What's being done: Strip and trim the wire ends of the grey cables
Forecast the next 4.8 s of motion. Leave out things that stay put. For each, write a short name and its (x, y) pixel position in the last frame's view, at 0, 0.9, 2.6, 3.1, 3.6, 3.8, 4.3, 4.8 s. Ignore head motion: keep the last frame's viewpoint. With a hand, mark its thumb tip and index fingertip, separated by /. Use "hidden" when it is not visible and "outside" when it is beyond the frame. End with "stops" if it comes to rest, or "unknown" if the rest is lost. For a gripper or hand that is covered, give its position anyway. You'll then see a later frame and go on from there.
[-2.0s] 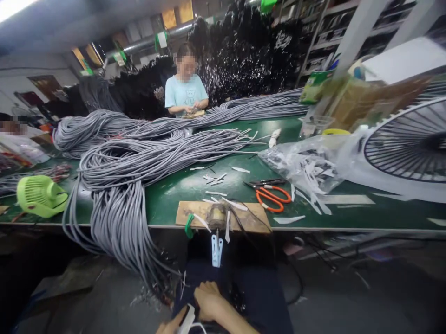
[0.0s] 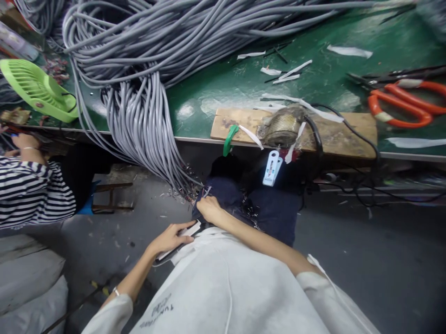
grey cable: hidden hidden (151, 62) (159, 82) (167, 101) (177, 105) (201, 37) outside
small white handheld device: (185, 236) (188, 226) hidden hidden hidden hidden hidden hidden
left hand: (192, 238)/(194, 222) (195, 225)/(188, 214) (146, 54)/(148, 61) unknown

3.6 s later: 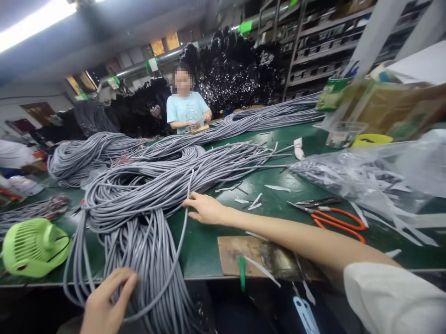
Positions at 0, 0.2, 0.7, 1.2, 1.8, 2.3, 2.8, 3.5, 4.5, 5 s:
grey cable: (181, 243) (190, 244) (219, 233) (205, 201) (194, 177) (217, 230) (218, 214) (219, 193) (266, 236) (239, 250)
left hand: (143, 271)/(144, 274) (178, 220)/(173, 210) (195, 268)/(201, 241) (199, 177)/(196, 171) (209, 185)/(200, 193) (213, 240)/(209, 247) (198, 162)/(195, 156) (223, 191)/(217, 200) (286, 176)/(281, 175) (243, 192)/(243, 196)
right hand: (190, 215)/(184, 207) (194, 228)/(185, 223) (244, 169)/(235, 168) (258, 177)/(254, 180) (256, 195)/(249, 193) (255, 205)/(248, 201) (256, 206)/(251, 203) (255, 201)/(243, 188) (255, 231)/(248, 230) (269, 190)/(264, 191)

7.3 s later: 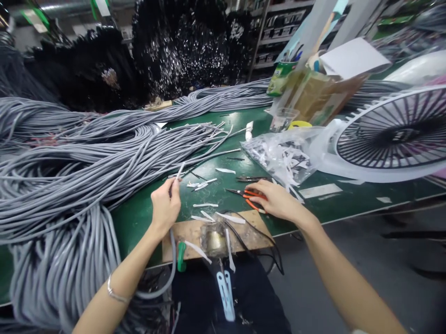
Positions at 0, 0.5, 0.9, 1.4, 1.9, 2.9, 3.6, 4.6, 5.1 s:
grey cable: (174, 246) (167, 239) (167, 229) (176, 204) (182, 186) (177, 241) (177, 239) (176, 256) (175, 257)
left hand: (176, 182)/(182, 181) (154, 175)/(162, 175) (155, 175)/(160, 174) unknown
right hand: (251, 196)/(244, 191) (203, 187)/(199, 185) (208, 191)/(207, 193) (207, 203)/(207, 197) (200, 202)/(197, 199) (242, 165)/(233, 164) (203, 168)/(200, 175) (196, 186)/(200, 199) (194, 190)/(201, 204)

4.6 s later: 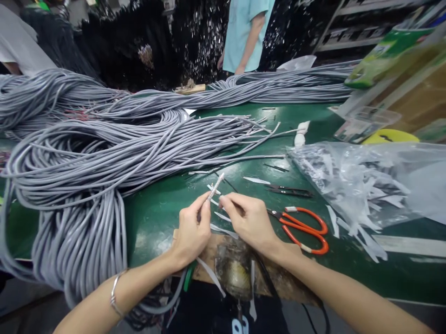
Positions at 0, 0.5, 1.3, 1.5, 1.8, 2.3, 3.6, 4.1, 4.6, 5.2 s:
grey cable: (184, 276) (183, 277) (184, 274) (183, 277) (183, 273) (184, 271) (183, 277) (187, 267) (186, 267) (186, 272)
small dark stripping blade: (230, 205) (231, 206) (231, 211) (232, 208) (230, 211) (235, 209) (233, 212) (238, 208) (238, 209) (238, 212)
left hand: (208, 202)/(215, 193) (209, 202)/(215, 194) (214, 205)/(221, 198) (213, 206)/(219, 200) (212, 203)/(220, 201) (210, 202)/(215, 195) (214, 205)/(221, 198) stops

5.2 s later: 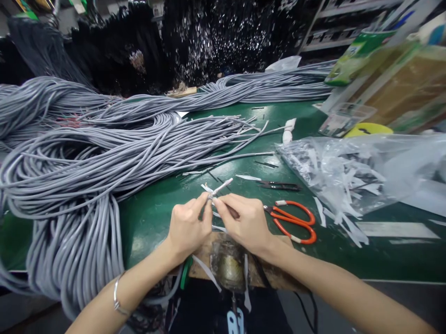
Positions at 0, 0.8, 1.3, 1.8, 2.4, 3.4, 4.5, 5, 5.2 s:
grey cable: (181, 269) (184, 262) (184, 266) (181, 271) (183, 266) (184, 263) (186, 255) (184, 260) (183, 260)
small dark stripping blade: (229, 209) (229, 202) (229, 202) (228, 201) hidden (232, 203) stops
left hand: (208, 201)/(211, 197) (202, 193)/(207, 187) (207, 198)/(210, 193) (210, 201)/(212, 197) (204, 199)/(210, 207) (208, 199)/(214, 200) (206, 192)/(209, 204) (208, 197)/(214, 206) (207, 195)/(215, 202)
right hand: (217, 199)/(220, 215) (220, 194)/(223, 209) (217, 193)/(223, 211) (217, 194)/(219, 211) (211, 217)/(210, 226) (219, 193)/(221, 209) (221, 192)/(220, 204) (217, 194)/(220, 211) (216, 195)/(220, 211)

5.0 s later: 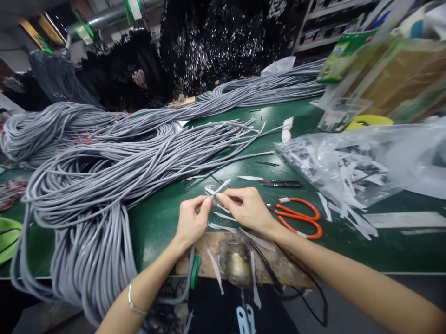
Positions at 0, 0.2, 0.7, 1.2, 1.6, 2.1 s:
left hand: (211, 198)/(217, 207) (209, 197)/(218, 203) (213, 197)/(220, 199) (214, 199)/(218, 202) (211, 193)/(215, 191) (209, 195)/(213, 194)

